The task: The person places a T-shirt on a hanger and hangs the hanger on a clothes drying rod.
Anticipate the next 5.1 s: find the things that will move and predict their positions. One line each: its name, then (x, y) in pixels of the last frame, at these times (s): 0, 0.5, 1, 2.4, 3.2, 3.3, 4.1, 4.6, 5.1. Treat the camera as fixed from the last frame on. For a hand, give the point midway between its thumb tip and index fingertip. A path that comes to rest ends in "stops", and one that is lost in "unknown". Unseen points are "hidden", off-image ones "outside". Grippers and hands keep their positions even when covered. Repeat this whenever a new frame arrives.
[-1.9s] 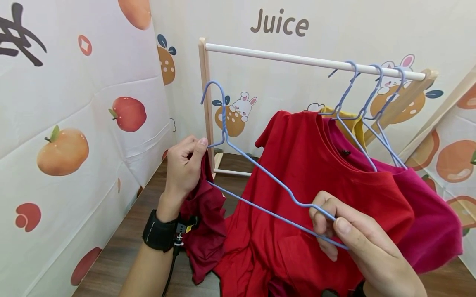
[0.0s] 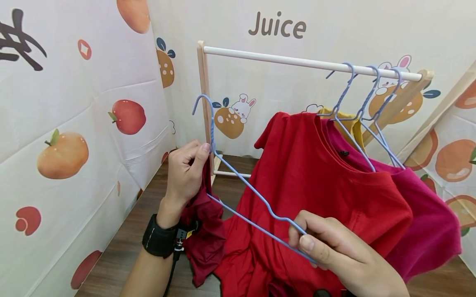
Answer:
blue wire hanger: (225, 163) (226, 161) (229, 160) (239, 150) (233, 146) (227, 143) (196, 142) (190, 159) (198, 165)
maroon T-shirt: (204, 224) (206, 223) (207, 223) (216, 219) (216, 219) (217, 219) (225, 219) (226, 225) (230, 226)
left hand: (206, 159) (200, 166) (213, 167) (239, 175) (233, 171) (227, 168) (184, 158) (183, 148) (189, 160)
right hand: (303, 249) (305, 247) (307, 243) (247, 219) (240, 232) (244, 236) (282, 216) (295, 221) (300, 224)

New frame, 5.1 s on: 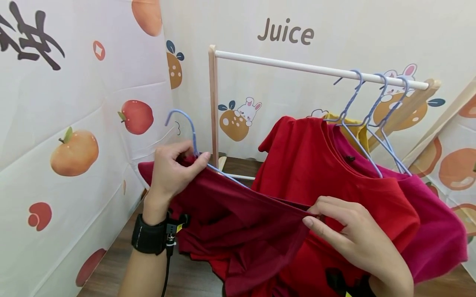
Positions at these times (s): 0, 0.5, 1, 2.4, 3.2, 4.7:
blue wire hanger: (207, 166) (225, 181) (238, 184) (241, 176) (255, 166) (247, 148)
maroon T-shirt: (238, 227) (247, 239) (252, 243) (247, 241) (252, 228) (270, 230)
left hand: (199, 161) (219, 179) (231, 184) (231, 174) (216, 164) (205, 155)
right hand: (308, 227) (306, 217) (300, 208) (285, 208) (308, 204) (348, 241)

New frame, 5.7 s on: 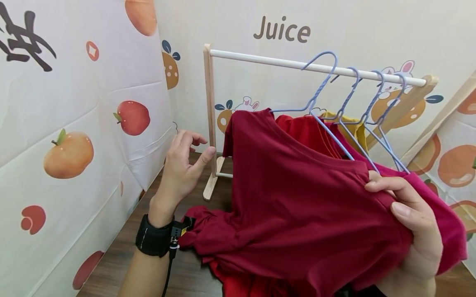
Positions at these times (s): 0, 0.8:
maroon T-shirt: (305, 206) (291, 198)
right hand: (386, 195) (354, 174)

